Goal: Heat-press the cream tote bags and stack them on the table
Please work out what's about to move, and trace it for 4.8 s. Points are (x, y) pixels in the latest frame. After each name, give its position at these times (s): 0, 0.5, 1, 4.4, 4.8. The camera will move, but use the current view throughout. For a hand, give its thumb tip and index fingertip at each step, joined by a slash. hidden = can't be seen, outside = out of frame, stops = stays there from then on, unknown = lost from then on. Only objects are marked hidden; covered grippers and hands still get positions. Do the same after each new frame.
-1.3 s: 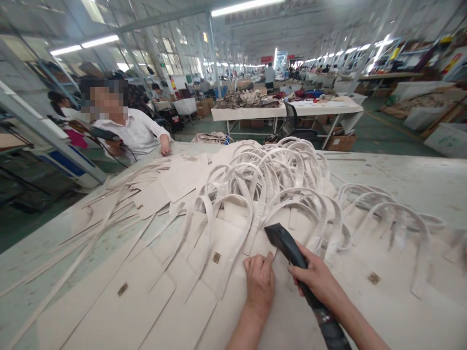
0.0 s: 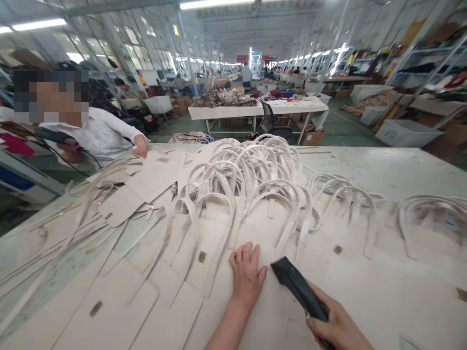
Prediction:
black handheld trimmer with hose: (301, 290) (285, 259) (321, 307) hidden outside
left hand: (259, 269)/(254, 250) (260, 270)/(254, 255) (235, 302)/(241, 275) (463, 256)/(435, 240) outside
right hand: (305, 322)/(294, 280) (274, 269)/(266, 241) (311, 328)/(299, 280) unknown

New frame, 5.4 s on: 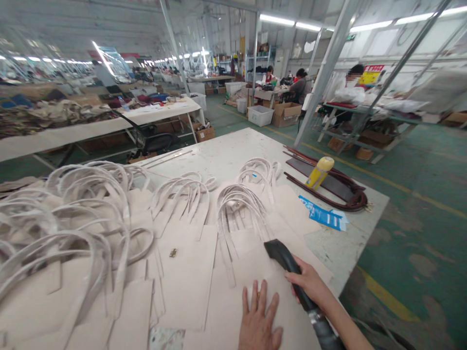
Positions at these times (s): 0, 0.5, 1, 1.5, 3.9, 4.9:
black handheld trimmer with hose: (293, 272) (312, 276) (313, 274) (303, 274) (231, 305) (250, 326)
cream tote bag panel with clasp: (266, 311) (266, 311) (266, 311) (266, 311) (255, 332) (273, 341)
left hand: (274, 336)/(273, 302) (272, 345)/(270, 310) (271, 346)/(270, 311) (277, 347)/(277, 308) (218, 319)/(214, 299) (211, 310)/(218, 299)
right hand: (282, 276)/(279, 255) (304, 281)/(299, 263) (300, 275)/(297, 256) (293, 278)/(292, 260) (221, 334)/(229, 287) outside/(247, 309)

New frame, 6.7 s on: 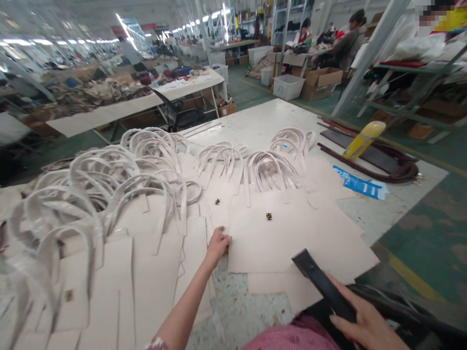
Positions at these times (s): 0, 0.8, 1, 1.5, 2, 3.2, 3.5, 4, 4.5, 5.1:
black handheld trimmer with hose: (325, 286) (256, 282) (328, 286) (368, 275) (334, 309) (410, 265) (373, 233) (338, 209) (321, 191) (322, 219)
cream tote bag panel with clasp: (288, 233) (278, 239) (279, 237) (279, 227) (281, 226) (278, 227) (272, 235) (273, 219) (278, 231) (263, 246)
left hand: (225, 240)/(220, 230) (229, 249)/(227, 252) (232, 247)/(227, 233) (295, 272)/(294, 244) (295, 265)/(294, 243) (335, 288)/(333, 252) (313, 271)/(318, 257) (283, 196)/(278, 192) (274, 220)/(272, 226) (258, 228)/(262, 231)
right hand: (327, 315)/(316, 275) (259, 311)/(247, 268) (325, 314)/(318, 273) (356, 286)/(361, 263) (338, 340)/(324, 299) (399, 263)/(397, 252) (366, 242)/(361, 224) (334, 218)/(332, 203) (315, 196)/(312, 184) (323, 232)/(320, 217)

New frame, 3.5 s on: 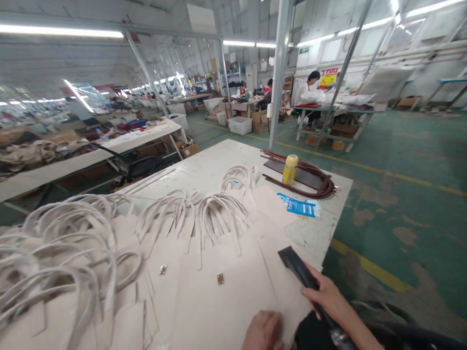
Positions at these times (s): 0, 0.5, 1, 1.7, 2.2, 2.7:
black handheld trimmer with hose: (304, 274) (275, 253) (261, 234) (263, 269) (264, 303) (251, 298)
cream tote bag panel with clasp: (226, 301) (224, 280) (231, 297) (212, 331) (227, 348) outside
left hand: (272, 341)/(275, 315) (231, 247)/(227, 242) (225, 282)/(224, 290) (203, 303)/(209, 305) (220, 341)/(225, 321) (218, 347)/(225, 324)
right hand: (298, 291)/(296, 264) (271, 266)/(272, 245) (255, 242)/(255, 227) (262, 290)/(264, 265) (270, 339)/(258, 297) (248, 334)/(249, 293)

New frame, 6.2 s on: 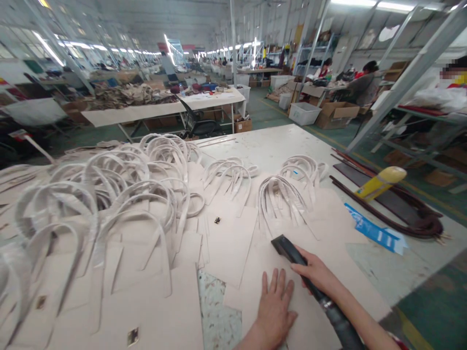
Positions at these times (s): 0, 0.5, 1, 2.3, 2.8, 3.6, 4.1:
black handheld trimmer with hose: (299, 262) (269, 263) (292, 269) (333, 276) (348, 276) (346, 258) (345, 253)
cream tote bag panel with clasp: (314, 284) (314, 284) (307, 287) hidden (286, 300) stops
left hand: (299, 324)/(290, 285) (293, 326)/(288, 288) (294, 332)/(288, 293) unknown
right hand: (285, 265)/(282, 246) (262, 272)/(257, 250) (283, 278)/(281, 257) (322, 279)/(320, 261) (337, 272)/(334, 266) (330, 249)/(325, 243) (333, 243)/(329, 241)

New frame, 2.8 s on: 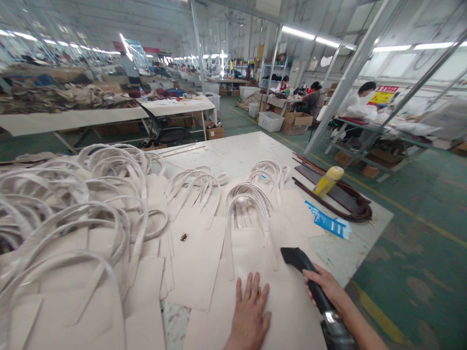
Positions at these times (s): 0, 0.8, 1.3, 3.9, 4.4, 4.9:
black handheld trimmer with hose: (308, 272) (305, 255) (304, 251) hidden outside (322, 339)
cream tote bag panel with clasp: (259, 311) (259, 311) (259, 311) hidden hidden (264, 300)
right hand: (298, 271)/(297, 265) (291, 250)/(289, 244) (293, 244)/(291, 242) unknown

